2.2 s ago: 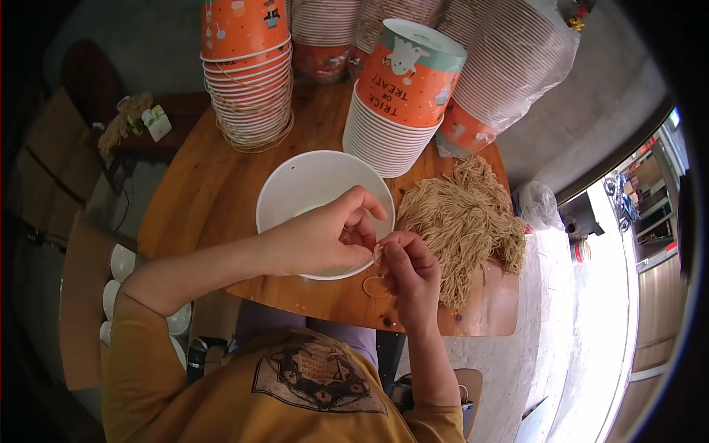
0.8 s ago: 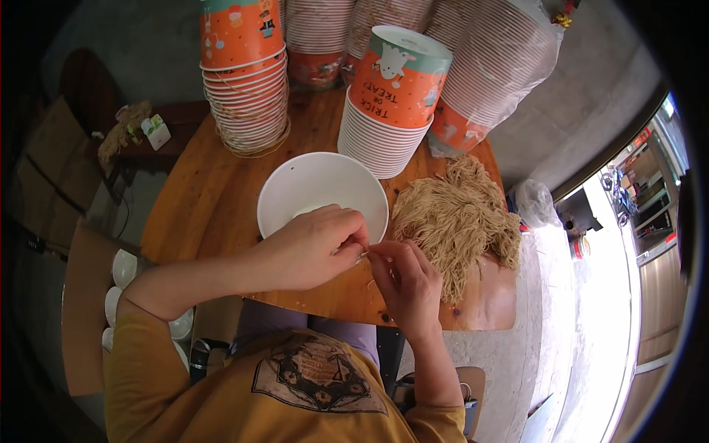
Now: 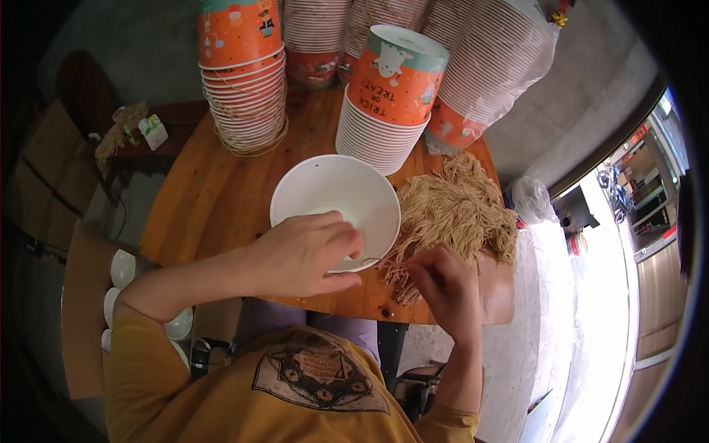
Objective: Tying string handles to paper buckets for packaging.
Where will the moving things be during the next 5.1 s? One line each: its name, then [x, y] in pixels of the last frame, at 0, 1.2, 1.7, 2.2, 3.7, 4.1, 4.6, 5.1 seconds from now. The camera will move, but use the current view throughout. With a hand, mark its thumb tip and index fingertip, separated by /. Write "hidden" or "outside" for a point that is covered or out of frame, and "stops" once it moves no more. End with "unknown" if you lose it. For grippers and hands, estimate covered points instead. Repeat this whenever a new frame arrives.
orange Halloween paper bucket: [336, 210] [351, 205] [351, 202] [348, 205] [304, 197] [304, 197] [292, 190] [276, 186]
tan twine string: [382, 260] [342, 222] [349, 218] [349, 219] [373, 197] [356, 196] [341, 191] [319, 183]
left hand: [346, 270]/[343, 253] [331, 232]/[324, 225] [320, 245]/[317, 240] [316, 264]/[333, 252] [343, 262]/[351, 247] [365, 243]/[373, 224] [309, 230]/[326, 204] [282, 225]/[311, 196]
right hand: [412, 267]/[416, 264] [351, 215]/[359, 220] [364, 203]/[374, 207] [362, 204]/[372, 209] [428, 210]/[421, 202] [373, 249]/[373, 234] [369, 237]/[373, 233] [324, 234]/[330, 229]

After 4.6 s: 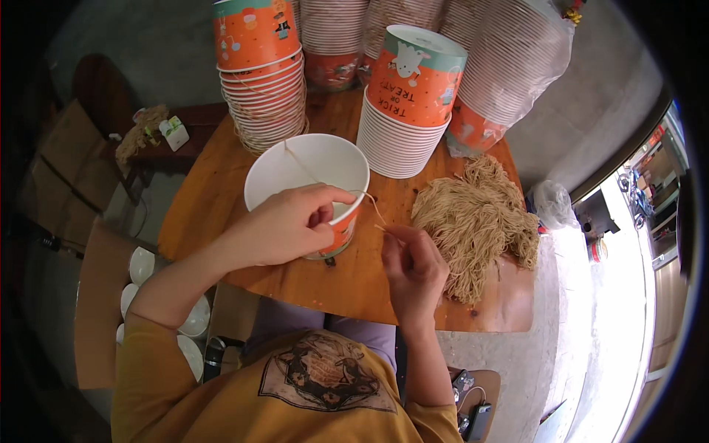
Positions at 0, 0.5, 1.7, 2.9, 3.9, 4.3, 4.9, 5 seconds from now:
orange Halloween paper bucket: [310, 190] [294, 187] [306, 185] [329, 185] [335, 188] stops
tan twine string: [360, 193] [338, 184] [356, 187] [375, 214] [351, 227] [375, 219] stops
left hand: [327, 231]/[345, 205] [300, 226]/[330, 197] [337, 220]/[331, 221] [373, 220]/[374, 221] [374, 220]/[380, 223] [365, 227]/[374, 211] [360, 224]/[364, 218] [361, 222]/[362, 217]
right hand: [388, 239]/[392, 235] [343, 235]/[349, 230] [351, 232]/[360, 233] [383, 224]/[387, 216] [365, 236]/[372, 234] [386, 227]/[390, 228] [373, 231]/[384, 229] [374, 232]/[382, 229]

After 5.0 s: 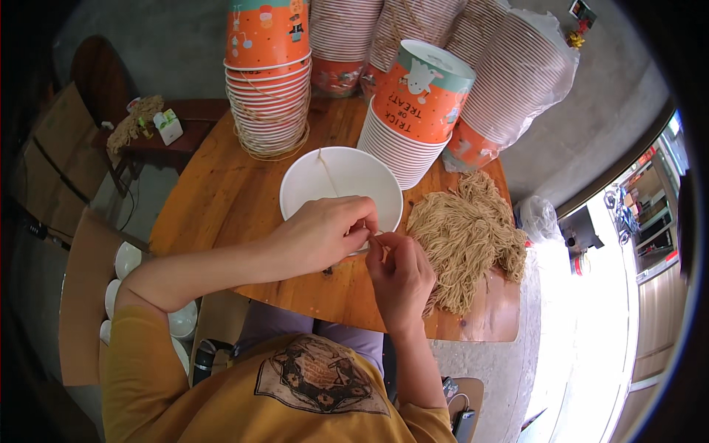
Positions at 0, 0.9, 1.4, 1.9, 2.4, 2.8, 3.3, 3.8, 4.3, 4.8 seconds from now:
left hand: [363, 233]/[365, 228] [368, 234]/[370, 208] [371, 234]/[370, 209] [371, 236]/[372, 208] [373, 240]/[371, 210] [369, 247]/[381, 217] [365, 237]/[361, 234] [368, 240]/[362, 236] [359, 240]/[358, 234] [360, 235]/[360, 230]
right hand: [374, 244]/[384, 242] [384, 242]/[392, 240] [381, 247]/[390, 235] [377, 249]/[386, 242] [377, 250]/[387, 244] [382, 248]/[383, 241] [385, 249]/[388, 243] [376, 251]/[386, 240] [381, 263]/[389, 256] [382, 265]/[392, 260]

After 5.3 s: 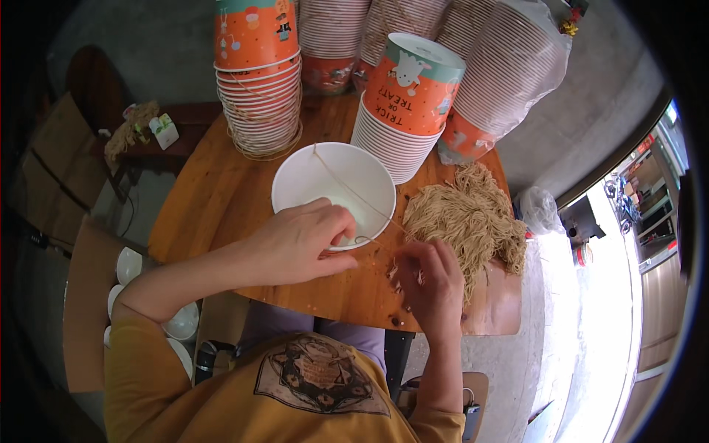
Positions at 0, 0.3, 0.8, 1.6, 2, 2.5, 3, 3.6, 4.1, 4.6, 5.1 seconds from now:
orange Halloween paper bucket: [333, 196] [369, 212] [359, 204] [252, 183] outside [258, 30] stops
tan twine string: [377, 210] [360, 236] [374, 197] [255, 124] hidden hidden hidden hidden hidden hidden hidden
orange Halloween paper bucket: [412, 84] [412, 84] [412, 84] [412, 84] [412, 84] [391, 85] [408, 87] [416, 69] [442, 43] [488, 23] [560, 70]
orange Halloween paper bucket: hidden hidden hidden hidden hidden hidden hidden hidden [409, 74] [438, 39] [445, 63]
orange Halloween paper bucket: hidden hidden hidden hidden hidden hidden hidden hidden [410, 90] [410, 82] [403, 113]
left hand: [342, 250]/[337, 238] [327, 248]/[326, 240] [348, 245]/[342, 241] [176, 157]/[171, 127] [136, 168]/[136, 154] [221, 171]/[225, 161] [360, 183]/[364, 152] [381, 178]/[385, 145] [373, 169]/[377, 147] [374, 120]/[373, 109] [414, 114]/[413, 85]
right hand: [402, 258]/[407, 251] [378, 225]/[383, 221] [380, 217]/[383, 212] [306, 157]/[314, 157] outside/[286, 9] [386, 51]/[394, 35] [429, 59]/[435, 59] [440, 35]/[445, 34] [485, 11]/[486, 14] [548, 6]/[544, 3] [618, 157]/[620, 148]

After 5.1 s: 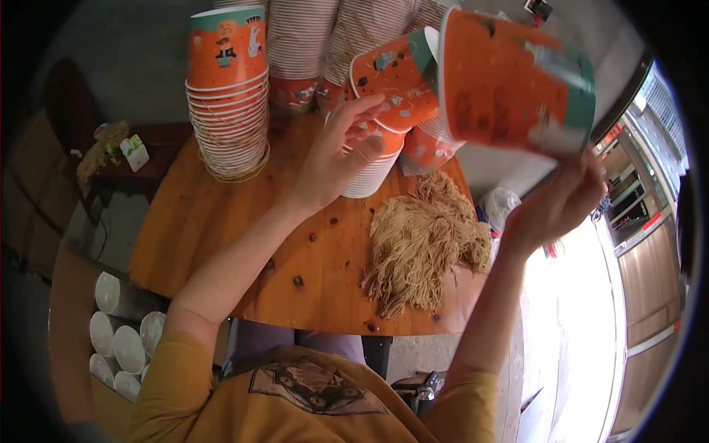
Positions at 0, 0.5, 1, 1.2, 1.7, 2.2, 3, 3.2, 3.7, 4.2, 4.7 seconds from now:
orange Halloween paper bucket: [515, 86] [358, 205] [306, 216] [307, 217] [307, 217] [307, 217] [276, 218] [269, 219] [270, 221] [275, 223] [277, 225]
tan twine string: hidden hidden hidden [422, 275] [367, 290] [362, 287] [331, 253] [372, 251] [371, 256] [373, 258] [373, 262]
left hand: [377, 138]/[376, 110] [346, 242]/[345, 222] [319, 270]/[320, 253] [348, 303]/[359, 269] [347, 305]/[351, 307] [339, 300]/[343, 291] [280, 246]/[299, 221] [266, 258]/[296, 226] [266, 263]/[301, 232] [278, 264]/[304, 236] [313, 250]/[309, 252]
right hand: [572, 161]/[574, 152] [396, 274]/[398, 266] [433, 251]/[437, 253] [419, 256]/[419, 260] [388, 273]/[390, 274] [358, 295]/[359, 285] [335, 262]/[343, 260] [317, 254]/[326, 253] [315, 251]/[322, 253] [315, 252]/[323, 253] [322, 262]/[330, 263]

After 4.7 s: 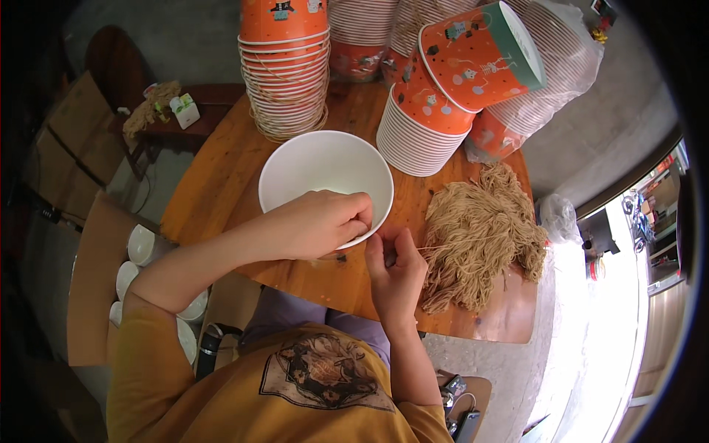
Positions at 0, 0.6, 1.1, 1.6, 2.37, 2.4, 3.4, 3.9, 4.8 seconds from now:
orange Halloween paper bucket: [326, 190] [338, 184] [326, 185] [275, 186] [318, 188] [321, 188] [348, 187] stops
tan twine string: [427, 248] [383, 215] [439, 238] [341, 200] [386, 205] [389, 206] [399, 231] [394, 228] [400, 223]
left hand: [363, 224]/[357, 226] [374, 212]/[381, 198] [371, 230]/[377, 213] [333, 207]/[333, 207] [380, 221]/[385, 219] [381, 225]/[386, 224] [399, 222]/[400, 228] [390, 221]/[397, 218] [402, 232]/[407, 230]
right hand: [371, 239]/[378, 241] [378, 223]/[382, 219] [382, 212]/[376, 214] [351, 225]/[360, 219] [385, 193]/[380, 184] [388, 192]/[386, 183] [402, 235]/[414, 232] [394, 242]/[400, 236] [406, 227]/[410, 222]

